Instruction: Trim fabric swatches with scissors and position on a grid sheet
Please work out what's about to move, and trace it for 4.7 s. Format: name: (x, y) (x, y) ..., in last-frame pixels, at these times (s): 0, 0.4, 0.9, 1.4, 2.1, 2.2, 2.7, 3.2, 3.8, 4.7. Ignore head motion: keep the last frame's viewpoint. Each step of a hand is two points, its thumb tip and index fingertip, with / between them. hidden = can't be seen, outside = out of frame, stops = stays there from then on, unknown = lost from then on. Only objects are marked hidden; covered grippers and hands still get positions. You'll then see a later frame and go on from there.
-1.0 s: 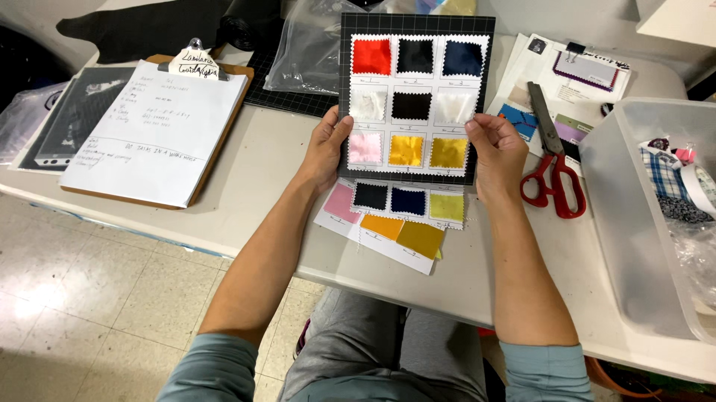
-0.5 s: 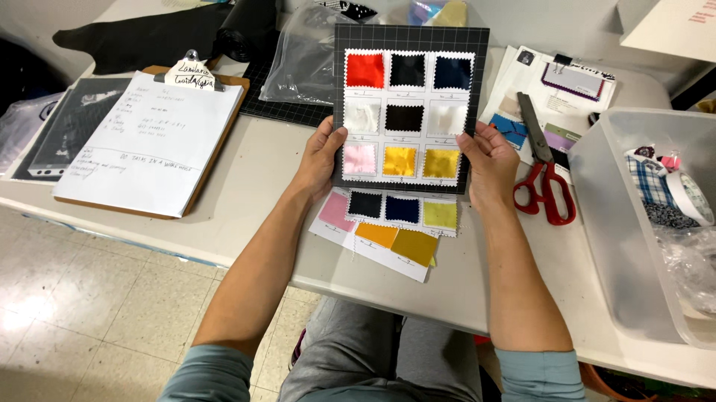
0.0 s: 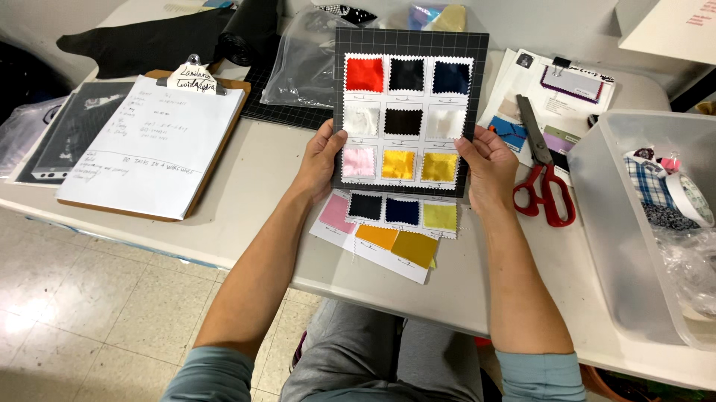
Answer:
black grid board with nine-swatch fabric card: (405, 116) (405, 116) (404, 117) (404, 117) (404, 117) (404, 117) (404, 116) (404, 118) (396, 156) (249, 207)
left hand: (348, 129)/(356, 122) (348, 128)/(355, 120) (346, 130)/(353, 121) (348, 129)/(354, 120) (348, 129)/(355, 120) (347, 129)/(355, 120) (347, 131)/(354, 121) (347, 131)/(354, 121) (344, 133)/(342, 128) (202, 186)/(206, 178)
right hand: (450, 139)/(464, 126) (450, 140)/(465, 126) (449, 140)/(465, 126) (449, 140)/(465, 127) (449, 140)/(465, 127) (449, 140)/(465, 127) (449, 141)/(465, 127) (449, 141)/(463, 129) (439, 156)/(444, 155) (382, 118)/(368, 107)

